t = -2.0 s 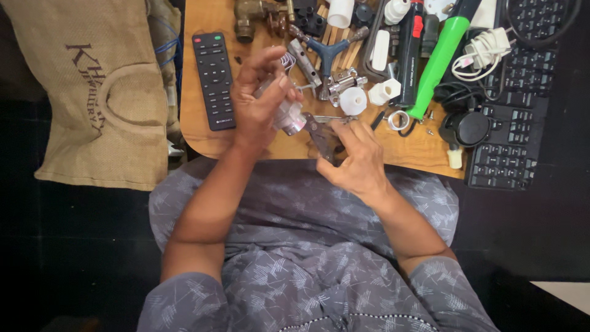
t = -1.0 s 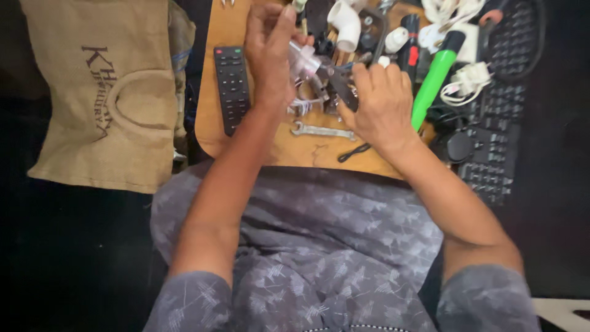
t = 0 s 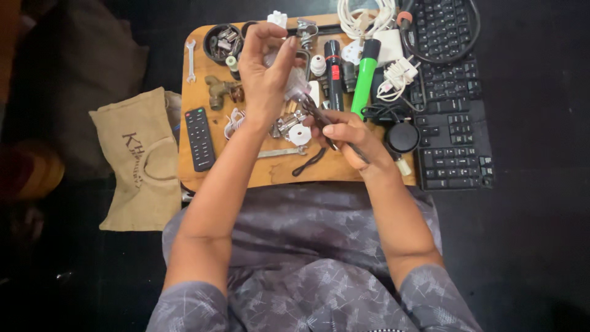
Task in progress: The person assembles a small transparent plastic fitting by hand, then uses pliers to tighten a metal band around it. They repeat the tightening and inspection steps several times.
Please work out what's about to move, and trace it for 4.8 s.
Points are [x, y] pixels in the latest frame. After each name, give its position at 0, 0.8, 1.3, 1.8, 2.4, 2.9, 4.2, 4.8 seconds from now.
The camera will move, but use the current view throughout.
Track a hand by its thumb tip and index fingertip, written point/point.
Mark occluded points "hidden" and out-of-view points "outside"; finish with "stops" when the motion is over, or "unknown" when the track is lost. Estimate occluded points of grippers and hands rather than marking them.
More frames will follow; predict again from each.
transparent plastic fitting: [289, 79] [294, 80] [296, 70] [284, 61] [295, 79] [295, 77] [300, 71] [289, 74]
dark metal pliers: [323, 121] [322, 115] [316, 108] [316, 118] [326, 120] [323, 120] [312, 116] [321, 120]
shiny metal band: [301, 92] [304, 90] [306, 80] [297, 71] [306, 92] [305, 92] [306, 87] [298, 87]
left hand: [294, 40]/[284, 34] [304, 38]/[295, 35] [301, 26]/[292, 29] [278, 19]/[267, 15] [301, 44]/[294, 22] [299, 49]/[298, 15] [306, 45]/[297, 29] [292, 45]/[284, 24]
right hand: [332, 131]/[309, 126] [316, 128]/[313, 116] [311, 117]/[321, 99] [313, 127]/[306, 117] [339, 121]/[313, 123] [338, 122]/[311, 122] [304, 128]/[323, 101] [338, 124]/[312, 124]

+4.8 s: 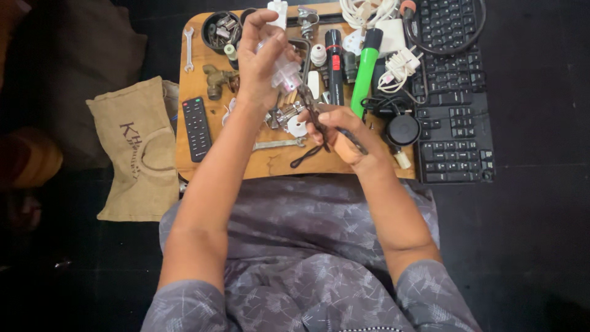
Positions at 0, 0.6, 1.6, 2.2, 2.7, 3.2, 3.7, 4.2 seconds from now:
transparent plastic fitting: [282, 69] [289, 74] [288, 79] [266, 93] [277, 100] [283, 105] [290, 104] [298, 115]
dark metal pliers: [314, 115] [305, 115] [303, 117] [306, 133] [301, 132] [307, 144] stops
shiny metal band: [291, 82] [296, 88] [296, 94] [277, 98] [285, 100] [322, 93] [320, 121] hidden
left hand: [283, 38]/[274, 18] [292, 47]/[282, 33] [287, 48]/[277, 40] [250, 68]/[258, 73] [254, 86]/[270, 87] [262, 87]/[283, 89] [266, 90]/[288, 93] [288, 99]/[301, 104]
right hand: [331, 119]/[306, 119] [301, 127]/[313, 102] [301, 126]/[312, 99] [295, 142]/[299, 114] [283, 128]/[297, 94] [335, 85]/[327, 82] [307, 120]/[304, 105] [305, 123]/[305, 118]

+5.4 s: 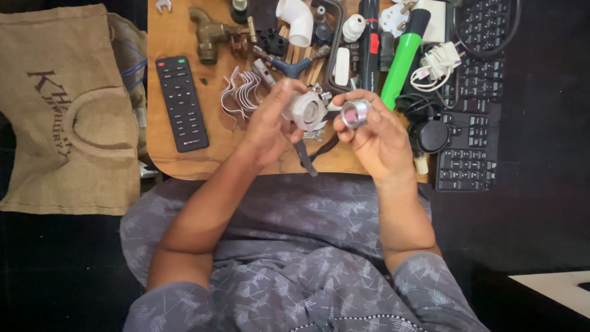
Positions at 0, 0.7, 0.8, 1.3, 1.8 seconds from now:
transparent plastic fitting: [306, 111] [312, 110] [315, 110] [307, 111] [300, 124]
shiny metal band: [355, 113] [333, 117] [335, 116] [329, 118] [324, 122]
left hand: [285, 83]/[303, 91] [304, 103]/[306, 94] [307, 107]/[306, 95] [301, 109]/[304, 96] [299, 135]/[297, 112]
right hand: [371, 114]/[352, 95] [329, 132]/[337, 106] [330, 131]/[340, 105] [328, 133]/[336, 100] [325, 135]/[329, 113]

